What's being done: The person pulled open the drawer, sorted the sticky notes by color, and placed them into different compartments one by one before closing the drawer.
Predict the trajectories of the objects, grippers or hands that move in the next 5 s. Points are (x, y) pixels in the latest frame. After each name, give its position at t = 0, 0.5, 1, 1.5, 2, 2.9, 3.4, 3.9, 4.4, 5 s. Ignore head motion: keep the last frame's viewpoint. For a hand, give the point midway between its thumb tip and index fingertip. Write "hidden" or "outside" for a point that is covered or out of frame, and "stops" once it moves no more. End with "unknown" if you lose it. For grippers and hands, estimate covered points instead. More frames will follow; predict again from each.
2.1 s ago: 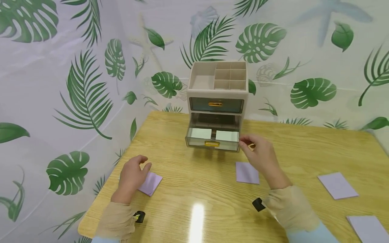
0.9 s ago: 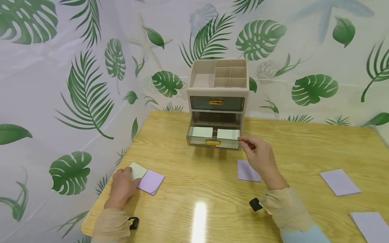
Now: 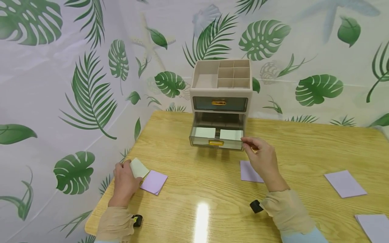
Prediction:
pale green sticky note pad: (139, 168) (140, 168) (142, 163) (157, 150) (176, 142) (197, 131) (212, 123) (225, 128) (230, 131) (231, 132)
left hand: (147, 165) (146, 162) (150, 156) (163, 145) (180, 136) (197, 123) (212, 115) (223, 119) (228, 122) (228, 125)

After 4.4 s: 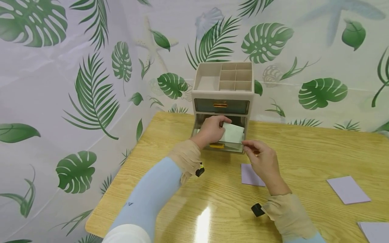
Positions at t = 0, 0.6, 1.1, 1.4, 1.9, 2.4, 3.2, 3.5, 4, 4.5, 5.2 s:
left hand: (230, 125) (229, 127) (224, 133) (225, 134) (227, 137) (231, 133) (204, 120) (195, 126) (201, 136) (201, 138) (202, 133)
right hand: (245, 143) (245, 143) (245, 143) (245, 142) (245, 143) (245, 143) (251, 150) (252, 150) (248, 147) (246, 147) (247, 143)

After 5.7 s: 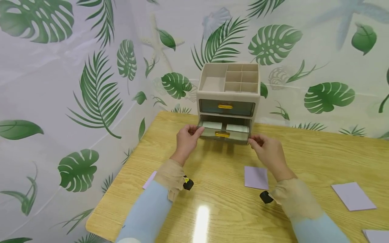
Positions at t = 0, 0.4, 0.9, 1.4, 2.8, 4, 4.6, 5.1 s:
clear drawer with gold handle and green notes: (223, 132) (224, 127) (225, 125) stops
left hand: (207, 128) (208, 123) (209, 121) stops
right hand: (250, 139) (250, 133) (252, 130) (252, 128) (252, 126) (228, 137) stops

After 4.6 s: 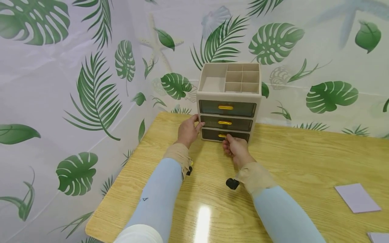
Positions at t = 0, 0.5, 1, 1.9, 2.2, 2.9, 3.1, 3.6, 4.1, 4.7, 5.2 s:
smoky brown drawer with gold handle: (224, 136) (224, 136) (224, 137) (224, 141) (224, 144) (222, 148) (222, 149) stops
right hand: (229, 136) (229, 137) (229, 138) (229, 145) (229, 148) (225, 155) (226, 156) stops

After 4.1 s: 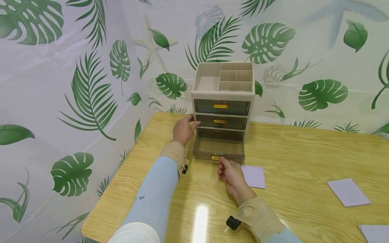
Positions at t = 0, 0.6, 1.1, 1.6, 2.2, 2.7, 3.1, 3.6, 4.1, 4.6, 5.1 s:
purple sticky note pad: (253, 177) (253, 177) (253, 177) (253, 177) (253, 177) (248, 177) (249, 178) (250, 178) (249, 181) stops
left hand: (204, 120) (204, 120) (204, 120) (200, 134) (200, 146) stops
right hand: (224, 157) (224, 157) (224, 156) (232, 163) (253, 164) (255, 166) (256, 168) (257, 170) stops

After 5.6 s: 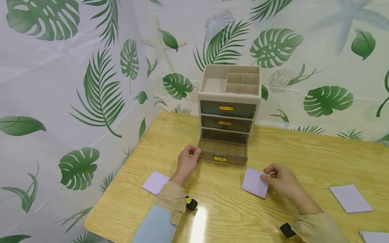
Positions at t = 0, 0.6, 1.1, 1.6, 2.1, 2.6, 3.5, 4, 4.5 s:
purple sticky note pad: (256, 183) (251, 177) (244, 160) (230, 142) (217, 139) (212, 144) (210, 146) stops
right hand: (262, 170) (258, 165) (253, 150) (240, 134) (226, 131) (221, 135) (219, 140) stops

